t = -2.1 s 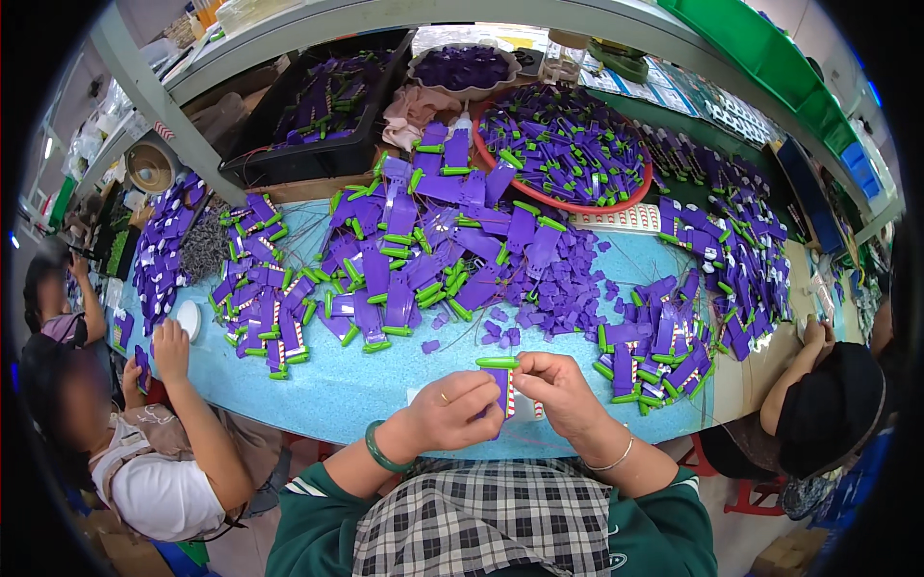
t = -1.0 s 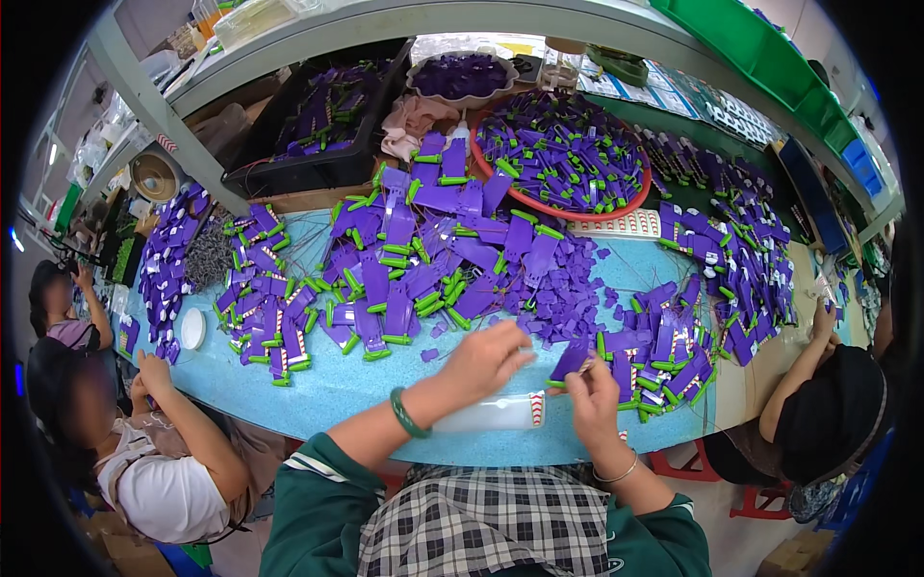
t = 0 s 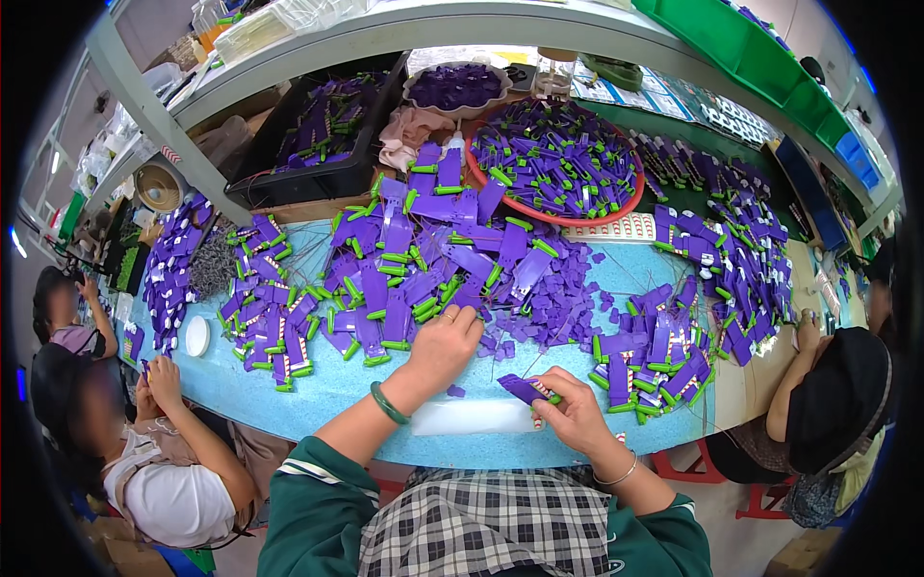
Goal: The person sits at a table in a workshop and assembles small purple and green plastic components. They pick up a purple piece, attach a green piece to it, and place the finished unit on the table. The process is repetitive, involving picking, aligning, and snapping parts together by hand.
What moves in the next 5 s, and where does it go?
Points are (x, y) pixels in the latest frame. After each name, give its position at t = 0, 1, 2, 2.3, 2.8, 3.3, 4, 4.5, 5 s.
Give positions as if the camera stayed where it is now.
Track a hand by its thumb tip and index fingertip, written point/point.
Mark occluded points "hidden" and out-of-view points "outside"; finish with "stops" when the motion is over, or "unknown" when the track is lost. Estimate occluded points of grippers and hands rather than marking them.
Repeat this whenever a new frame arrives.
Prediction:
purple panel with green foot: (524, 389) (517, 388) (491, 400) (494, 411) (379, 346) (504, 394) (525, 422) (612, 384) (612, 384)
green piece with wire: hidden hidden (519, 402) (504, 434) (404, 377) (452, 411) (508, 447) hidden hidden
small purple cap: hidden hidden hidden hidden hidden (514, 393) (537, 408) hidden hidden
left hand: (466, 339)/(472, 329) (496, 403)/(502, 389) (505, 412)/(508, 404) (501, 424)/(501, 414) (391, 342)/(393, 331) (508, 402)/(504, 398) (528, 421)/(522, 416) (466, 321)/(466, 302) (449, 317)/(428, 262)
right hand: (535, 404)/(525, 384) (524, 402)/(517, 384) (515, 421)/(511, 380) (514, 421)/(508, 406) (520, 353)/(523, 344) (522, 396)/(523, 389) (537, 397)/(542, 395) (557, 431)/(558, 410) (532, 426)/(533, 415)

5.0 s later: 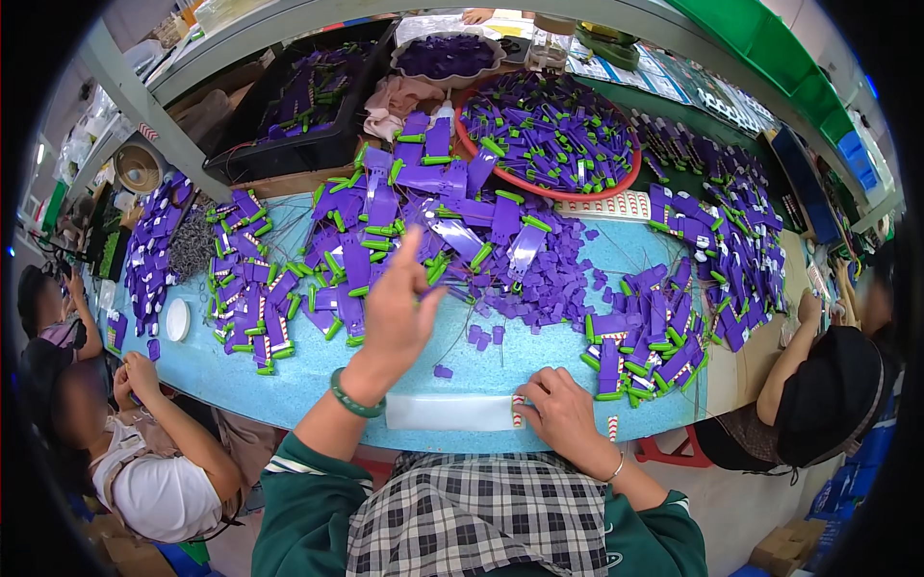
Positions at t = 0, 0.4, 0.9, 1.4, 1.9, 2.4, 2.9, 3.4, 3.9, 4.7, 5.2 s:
purple panel with green foot: hidden (433, 338) (489, 383) (486, 358) (490, 360) (492, 362) (493, 364) (500, 377) (513, 399) (512, 411) (506, 400)
red and white striped sticker: (517, 411) (510, 409) (508, 392) (504, 371) (500, 369) (500, 374) (501, 374) (503, 380) (480, 414) (525, 410) (511, 390)
left hand: (437, 294)/(416, 235) (445, 346)/(449, 329) (509, 400)/(505, 400) (489, 369)/(498, 341) (493, 380)/(504, 343) (497, 392)/(507, 345) (504, 393)/(513, 359) (509, 398)/(518, 381) (508, 395)/(512, 432) (491, 416)/(491, 424) (484, 405)/(492, 403)
right hand: (522, 408)/(524, 397) (517, 403)/(518, 396) (524, 392)/(527, 382) (506, 383)/(512, 379) (506, 383)/(518, 379) (507, 385)/(520, 380) (507, 386)/(520, 382) (516, 384)/(525, 380) (496, 405)/(492, 388) (501, 379)/(500, 396) (525, 424)/(529, 442)

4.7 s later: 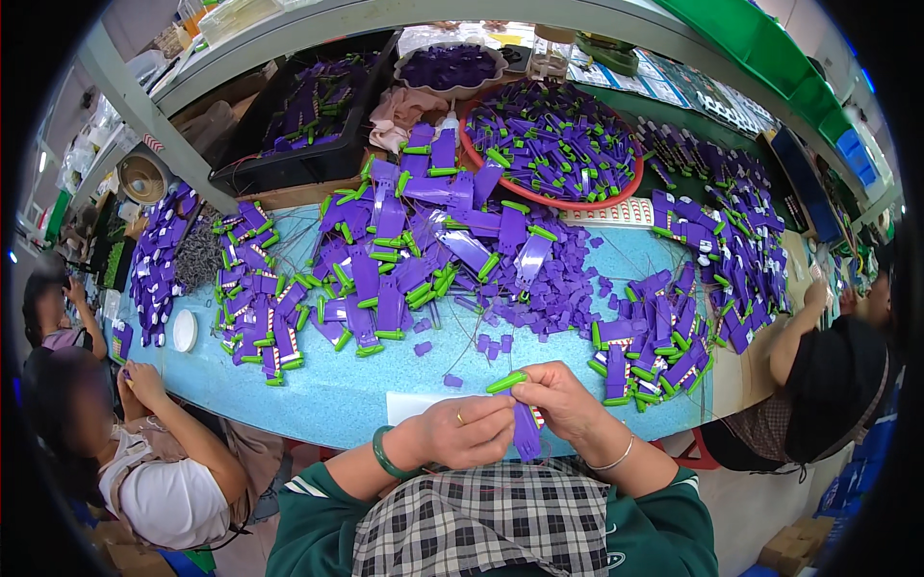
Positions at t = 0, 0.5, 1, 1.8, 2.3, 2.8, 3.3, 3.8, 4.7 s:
purple panel with green foot: (521, 418) (516, 408) (558, 359) (538, 367) (524, 377) (523, 373) (528, 371) (520, 379) (487, 388)
red and white striped sticker: (537, 417) (530, 397) (572, 355) (555, 366) (540, 375) (542, 374) (548, 374) (539, 379) hidden
left hand: (501, 423)/(501, 431) (494, 412)/(502, 411) (467, 317)/(470, 308) (488, 365)/(499, 329) (489, 376)/(481, 358) (502, 378)/(499, 355) (498, 375)/(501, 345) (490, 374)/(492, 354) (500, 404)/(498, 393)
right hand: (510, 386)/(510, 403) (535, 431)/(538, 448) (554, 373)/(547, 353) (543, 385)/(543, 356) (531, 394)/(528, 367) (532, 394)/(530, 368) (536, 390)/(536, 363) (529, 395)/(528, 371) (524, 394)/(516, 375)

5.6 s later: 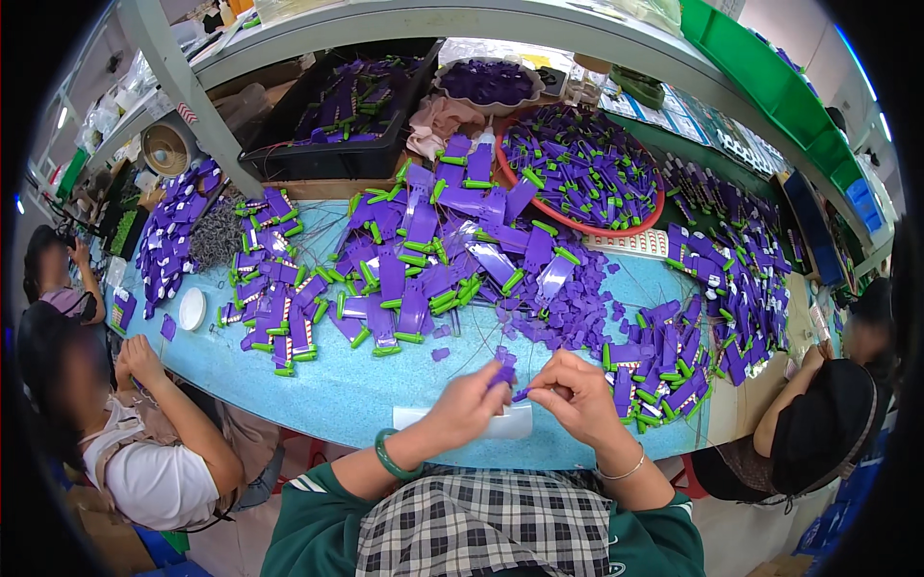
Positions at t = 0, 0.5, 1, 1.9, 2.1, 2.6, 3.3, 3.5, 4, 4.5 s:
purple panel with green foot: (501, 378) (511, 409) (636, 376) (627, 354) stops
purple panel with green foot: hidden hidden hidden (384, 315) (381, 309) (444, 334) (474, 362) (486, 366) (483, 386) (465, 390)
white sticker backing strip: (491, 423) (491, 423) (491, 423) (607, 506) hidden hidden hidden hidden hidden hidden
sheet of red-striped stickers: hidden hidden hidden hidden hidden hidden (583, 315) (536, 390) (555, 402) (533, 404)
left hand: (504, 387)/(507, 386) (522, 415)/(518, 413) (458, 341)/(439, 312) (392, 314)/(397, 291) (390, 311)/(397, 290) (461, 339)/(464, 327) (485, 361)/(495, 357) (511, 378)/(514, 373) (509, 395)/(507, 388) (494, 393)/(488, 396)
right hand: (530, 396)/(534, 389) (520, 401)/(531, 398) (654, 349)/(659, 347) (616, 529)/(609, 523) (577, 570)/(586, 568) (636, 302)/(638, 280) (633, 340)/(629, 332) (557, 423)/(558, 406) (513, 403)/(513, 390) (574, 414)/(594, 419)

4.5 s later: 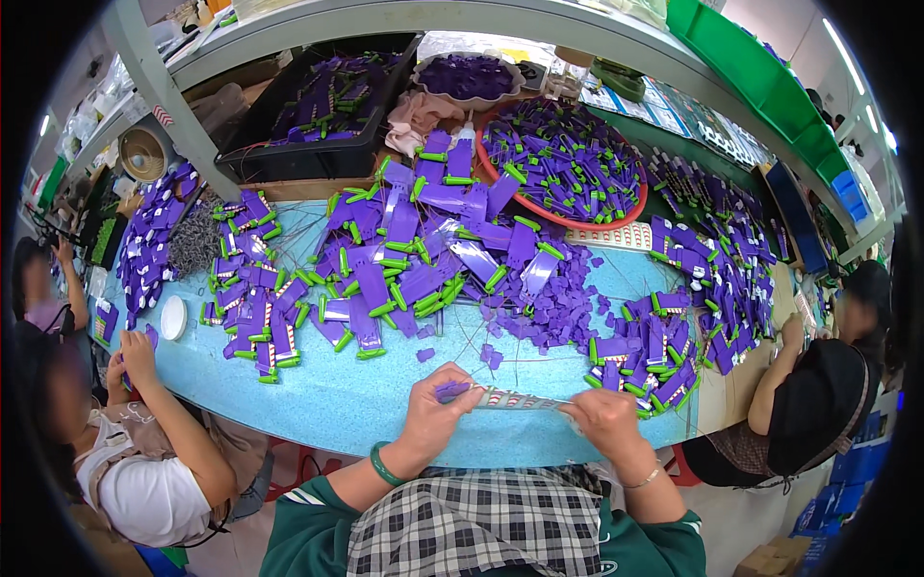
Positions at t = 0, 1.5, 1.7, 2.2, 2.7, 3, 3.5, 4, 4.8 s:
purple panel with green foot: (452, 391) (476, 384) (482, 379) (488, 376) (488, 378) (490, 385) (507, 409) (497, 400) (507, 416)
sheet of red-striped stickers: (521, 401) (522, 437) stops
red and white striped sticker: hidden (506, 385) (513, 385) (509, 382) (506, 386) (511, 392) (495, 416) (509, 397) (518, 406)
left hand: (481, 392)/(475, 396) (501, 399)/(499, 399) (496, 395)/(500, 384) (491, 393)/(501, 358) (495, 406)/(502, 363) (506, 407)/(512, 384) (510, 394)/(510, 434) (490, 408)/(491, 410) (487, 417)/(490, 418)
right hand: (563, 410)/(583, 413) (521, 384)/(526, 364) (511, 397)/(515, 391) (503, 395)/(512, 395) (500, 399)/(512, 399) (507, 398)/(520, 400) (492, 419)/(487, 395) (516, 393)/(502, 386) (530, 428)/(530, 450)

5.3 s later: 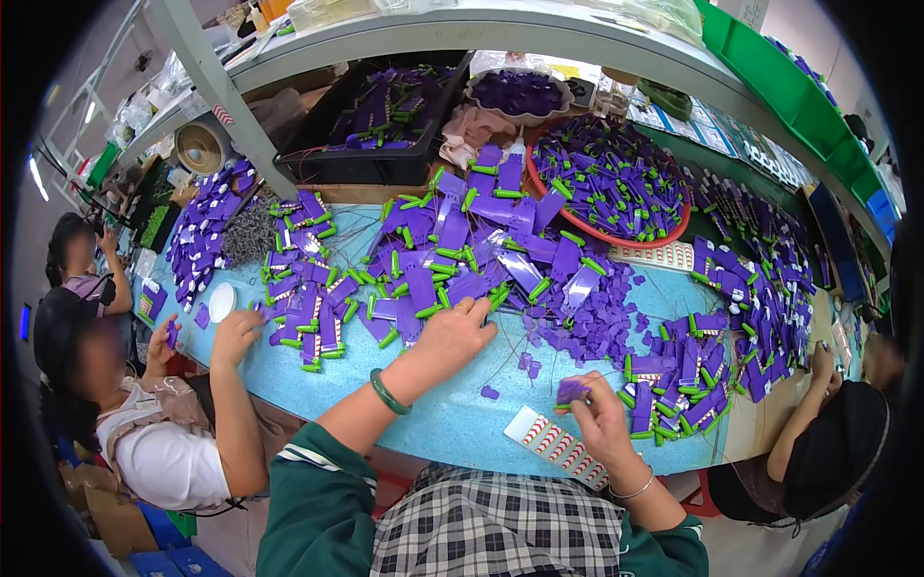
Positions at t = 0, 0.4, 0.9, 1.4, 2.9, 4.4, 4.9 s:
purple panel with green foot: (572, 394) (541, 388) (541, 427) (508, 420) (529, 415) hidden hidden
green piece with wire: hidden (509, 373) (529, 416) hidden hidden hidden hidden
left hand: (479, 337)/(486, 329) (509, 389)/(512, 374) (517, 426)/(525, 416) (518, 433)/(515, 420) (535, 425)/(534, 419) (511, 407)/(521, 401) (526, 412)/(525, 412)
right hand: (572, 402)/(565, 386) (555, 405)/(555, 378) (553, 435)/(537, 411) (528, 431)/(525, 414) (532, 414)/(545, 408) (536, 426)/(536, 419) (550, 406)/(559, 379)

